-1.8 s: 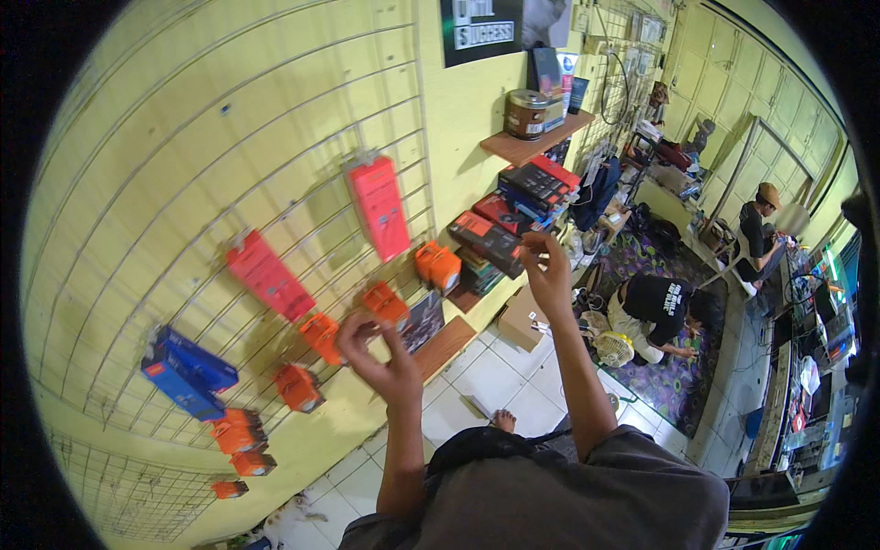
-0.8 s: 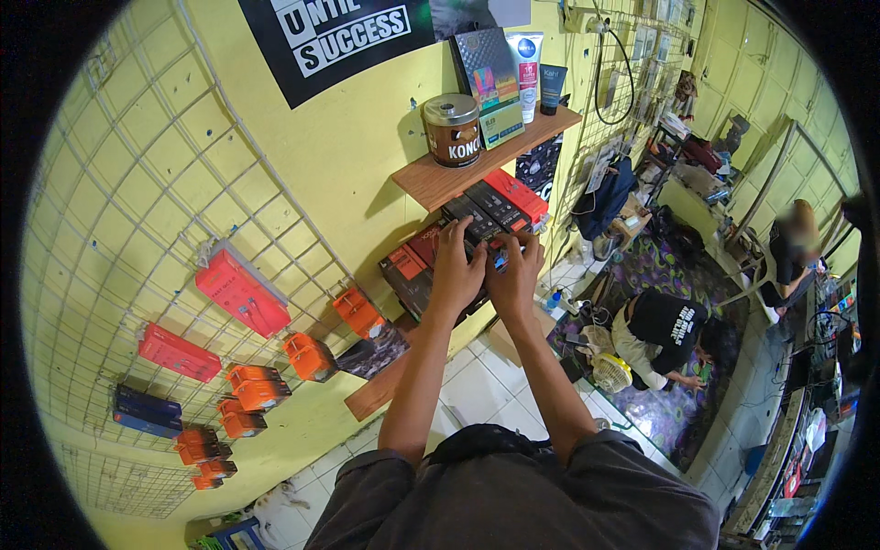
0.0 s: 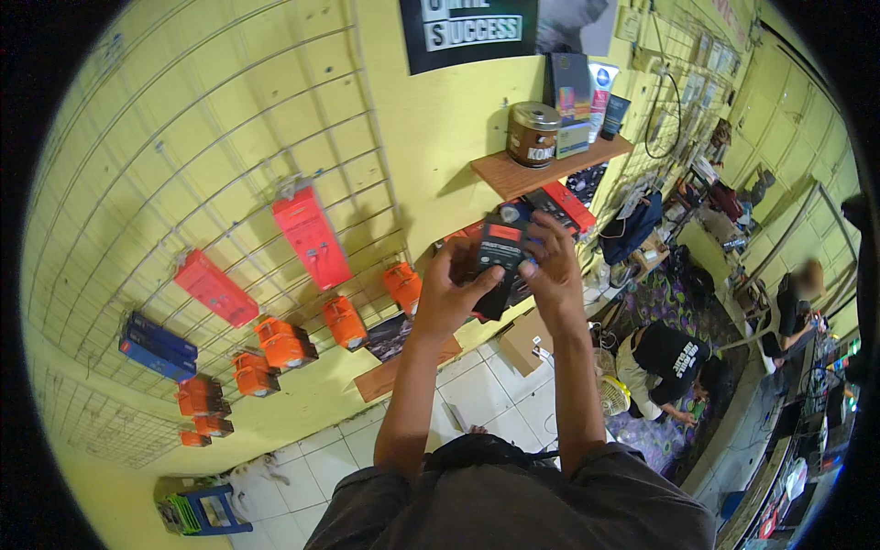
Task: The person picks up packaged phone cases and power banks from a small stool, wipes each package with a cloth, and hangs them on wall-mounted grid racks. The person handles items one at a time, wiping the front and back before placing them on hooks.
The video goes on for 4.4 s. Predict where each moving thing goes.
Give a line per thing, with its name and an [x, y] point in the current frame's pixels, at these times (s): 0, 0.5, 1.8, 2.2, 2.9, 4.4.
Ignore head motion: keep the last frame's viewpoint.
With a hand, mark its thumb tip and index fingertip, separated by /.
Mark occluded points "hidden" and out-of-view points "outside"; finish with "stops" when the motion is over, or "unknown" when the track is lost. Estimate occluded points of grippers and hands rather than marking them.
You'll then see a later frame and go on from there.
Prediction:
black cable box: [500, 258] [246, 359] [209, 320] [225, 303] [215, 306] [215, 306]
blue cable box: hidden [526, 229] [526, 229] [526, 229] [526, 229] [476, 308]
left hand: [503, 268]/[485, 246] [248, 388]/[229, 358] [224, 354]/[196, 319] [244, 336]/[211, 305] [498, 305]/[495, 287] [467, 306]/[459, 279]
right hand: [516, 265]/[535, 213] [266, 392]/[259, 341] [243, 335]/[239, 301] [256, 316]/[257, 281] [539, 280]/[546, 270] [487, 285]/[502, 219]

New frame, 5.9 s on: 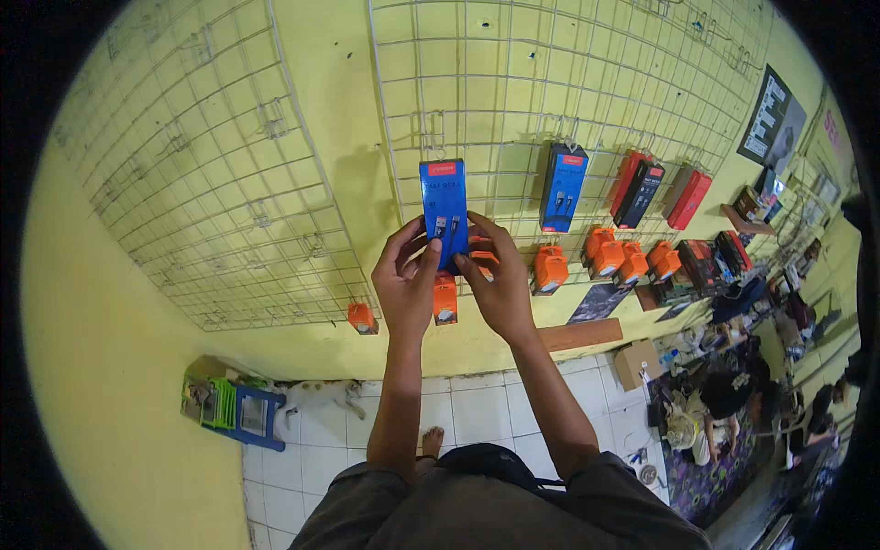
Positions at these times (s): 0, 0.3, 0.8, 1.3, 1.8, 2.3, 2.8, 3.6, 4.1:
blue cable box: [444, 213] [441, 196] [430, 181] stops
black cable box: [731, 249] [731, 249] [731, 249] [731, 249] [731, 249] [731, 249] [734, 248] [729, 262] [738, 153]
left hand: [436, 242]/[421, 219] [433, 220]/[422, 202] [432, 224]/[404, 202] [625, 331]/[624, 319] [699, 349]/[699, 343] [730, 293]/[729, 288] [725, 279]/[723, 275] [729, 265]/[720, 251] [734, 177]/[728, 155]
right hand: [459, 261]/[470, 215] [452, 240]/[465, 199] [462, 250]/[483, 210] [655, 349]/[662, 336] [723, 364]/[724, 358] [736, 295]/[742, 289] [731, 265]/[744, 257] [732, 274]/[738, 239] [743, 170]/[749, 158]

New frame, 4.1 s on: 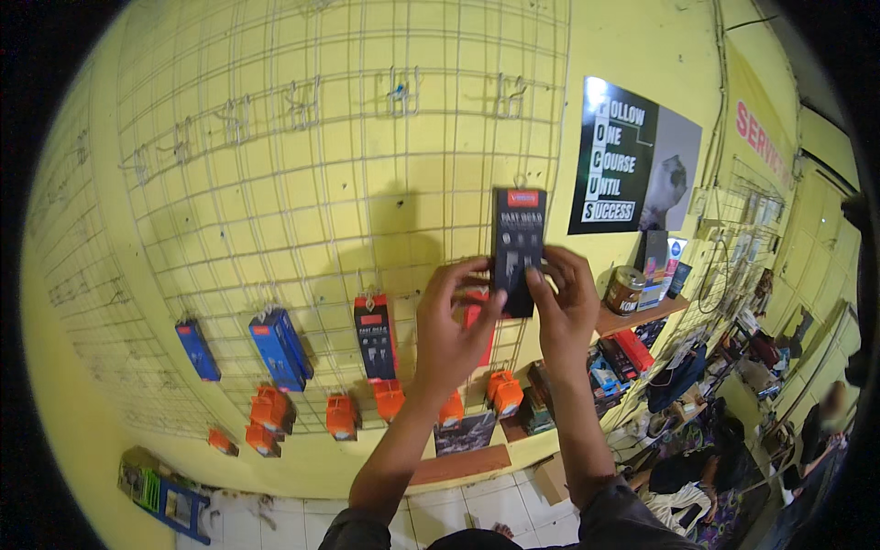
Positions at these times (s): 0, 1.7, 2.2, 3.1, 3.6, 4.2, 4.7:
black cable box: [518, 250] [504, 148] stops
red cable box: [634, 349] [634, 351] [643, 358] [555, 230] [522, 156] stops
left hand: [501, 294]/[486, 263] [615, 378]/[614, 373] [640, 361]/[640, 338] [548, 276]/[525, 244] [520, 194]/[495, 166] [601, 364]/[603, 352] [618, 384]/[621, 369]
right hand: [528, 274]/[545, 248] [634, 369]/[653, 354] [652, 368]/[673, 337] [562, 259]/[575, 225] [534, 174]/[538, 147] [636, 361]/[645, 352] [635, 370]/[648, 362]

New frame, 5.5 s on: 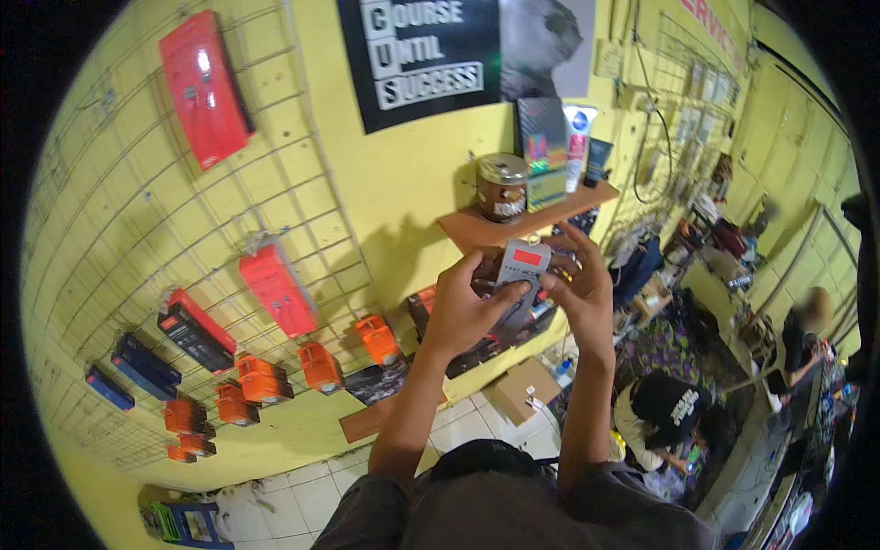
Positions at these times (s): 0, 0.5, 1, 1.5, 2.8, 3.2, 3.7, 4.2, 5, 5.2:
gray cable box: [518, 286] [309, 205] [114, 161] [121, 159] stops
dark navy cable box: [524, 273] [524, 273] [524, 273] [524, 273] [549, 264] [550, 302] [360, 320] [162, 272] [109, 173] [111, 173]
left hand: [529, 286]/[509, 259] [293, 257]/[262, 212] [110, 204]/[104, 179] [124, 225]/[96, 213] [529, 277]/[529, 245] [532, 307]/[525, 272] [364, 336]/[350, 308] [194, 328]/[164, 287] [134, 213]/[118, 182] [142, 218]/[120, 187]
right hand: [539, 280]/[561, 226] [321, 239]/[334, 170] [114, 176]/[122, 124] [152, 186]/[145, 132] [548, 292]/[579, 255] [561, 286]/[585, 231] [384, 344]/[392, 290] [206, 307]/[209, 258] [141, 191]/[147, 148] [153, 203]/[154, 162]

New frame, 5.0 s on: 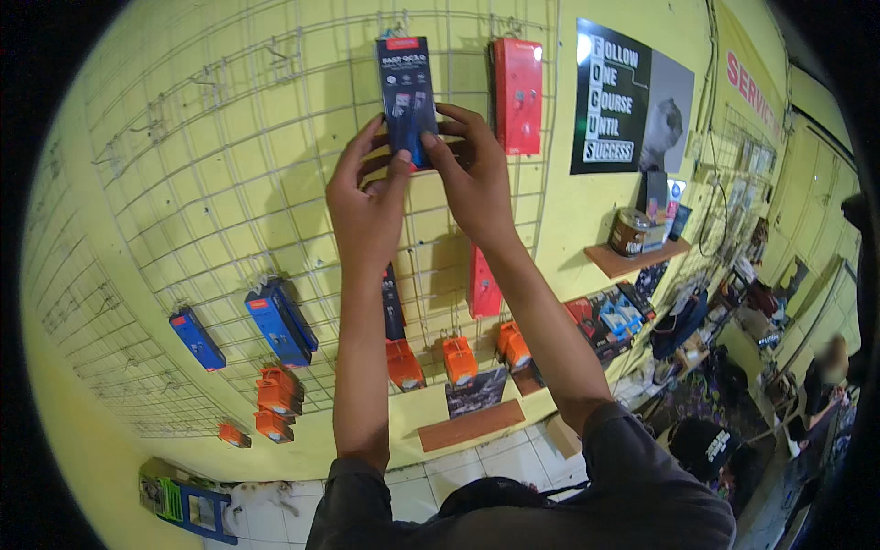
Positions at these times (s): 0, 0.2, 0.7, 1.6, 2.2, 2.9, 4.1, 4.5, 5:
black and orange earphone box: [569, 328] [569, 328] [569, 328] [569, 328] [582, 335] [550, 365] [296, 117] [306, 123] [295, 125]
left hand: [407, 154]/[383, 119] [408, 164]/[381, 125] [456, 257]/[437, 223] [563, 370]/[563, 352] [566, 342]/[568, 307] [554, 386]/[533, 366] [282, 175]/[270, 145] [297, 174]/[285, 147] [338, 292]/[324, 270]
right hand: [427, 139]/[438, 108] [422, 157]/[433, 123] [462, 237]/[459, 208] [580, 367]/[578, 375] [604, 362]/[604, 364] [552, 406]/[571, 363] [314, 170]/[339, 116] [327, 173]/[348, 126] [429, 296]/[442, 262]

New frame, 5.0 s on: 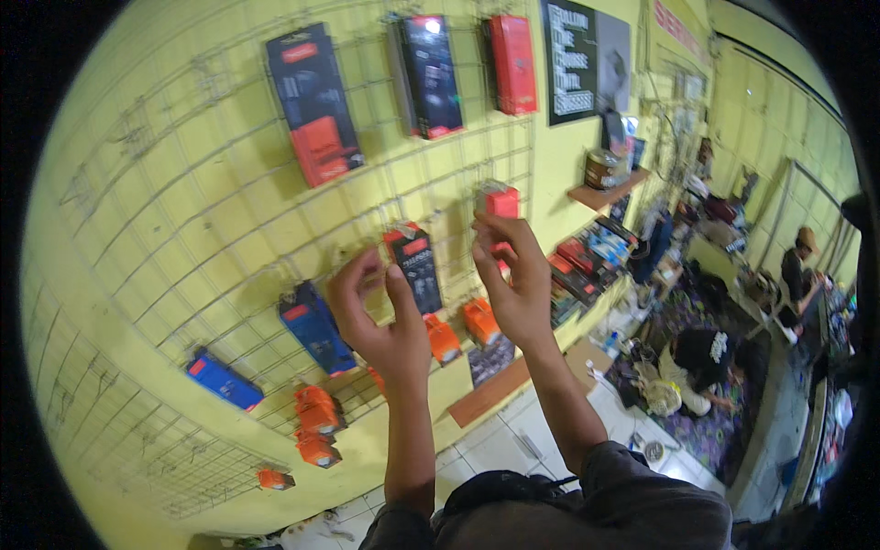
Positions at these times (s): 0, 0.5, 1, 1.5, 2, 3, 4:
black and orange earphone box: [573, 276] [573, 276] [573, 276] [559, 286] [511, 332] [332, 102] [247, 131]
left hand: [392, 269]/[373, 251] [581, 304]/[574, 301] [560, 299]/[554, 304] [554, 288]/[527, 279] [524, 323]/[490, 309] [319, 157]/[283, 138] [580, 273]/[575, 284]
right hand: [479, 250]/[484, 217] [610, 307]/[609, 306] [578, 312]/[573, 314] [591, 305]/[594, 287] [538, 349]/[525, 326] [347, 137]/[359, 86] [614, 285]/[613, 283]

